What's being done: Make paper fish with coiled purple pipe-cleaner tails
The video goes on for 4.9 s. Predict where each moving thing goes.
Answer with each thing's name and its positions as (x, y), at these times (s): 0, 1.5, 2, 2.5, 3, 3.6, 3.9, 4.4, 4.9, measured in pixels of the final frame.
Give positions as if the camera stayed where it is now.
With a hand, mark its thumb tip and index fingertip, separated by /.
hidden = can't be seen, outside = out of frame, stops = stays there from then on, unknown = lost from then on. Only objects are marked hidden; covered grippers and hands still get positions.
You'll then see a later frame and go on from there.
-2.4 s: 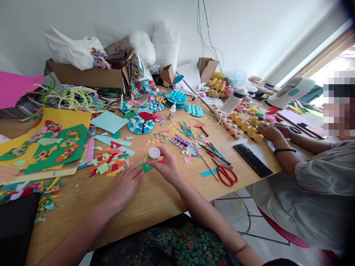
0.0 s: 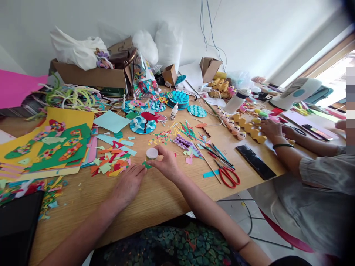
glue bottle with white base and yellow-green label: (151, 154) (147, 158) (160, 148) (154, 153) (151, 154) stops
right hand: (145, 160)/(151, 156) (142, 162)/(143, 157) (155, 154)/(158, 148) (147, 160)/(151, 154) (145, 161)/(149, 156) stops

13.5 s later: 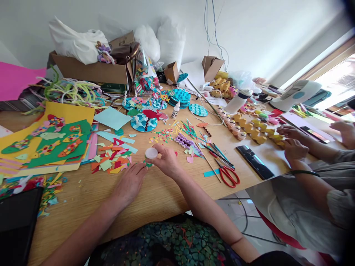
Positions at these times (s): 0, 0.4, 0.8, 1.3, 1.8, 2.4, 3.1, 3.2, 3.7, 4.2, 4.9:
glue bottle with white base and yellow-green label: (151, 154) (152, 154) (152, 156) (153, 156) (163, 150) (189, 147) (184, 148) stops
left hand: (141, 174)/(148, 170) (141, 174)/(148, 170) (141, 174)/(148, 170) (142, 174)/(148, 169) (142, 174)/(148, 169) (144, 166)/(149, 165) (164, 163)/(171, 163) stops
right hand: (146, 158)/(151, 157) (147, 159)/(152, 157) (147, 160)/(151, 158) (147, 161)/(151, 157) (156, 155)/(159, 152) (183, 151)/(185, 145) (179, 152)/(181, 150) (178, 153)/(180, 150) stops

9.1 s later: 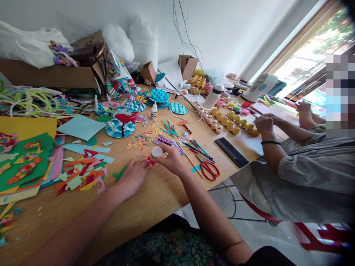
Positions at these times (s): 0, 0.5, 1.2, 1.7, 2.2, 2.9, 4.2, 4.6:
glue bottle with white base and yellow-green label: (156, 153) (160, 149) (156, 149) (158, 150) (156, 151) (158, 150) (171, 144) (168, 143)
right hand: (152, 158)/(155, 154) (153, 155)/(157, 151) (151, 154)/(155, 153) (151, 155)/(155, 153) (152, 156)/(155, 154) (152, 155)/(155, 152) (167, 147)/(169, 141) (174, 136)/(177, 139)

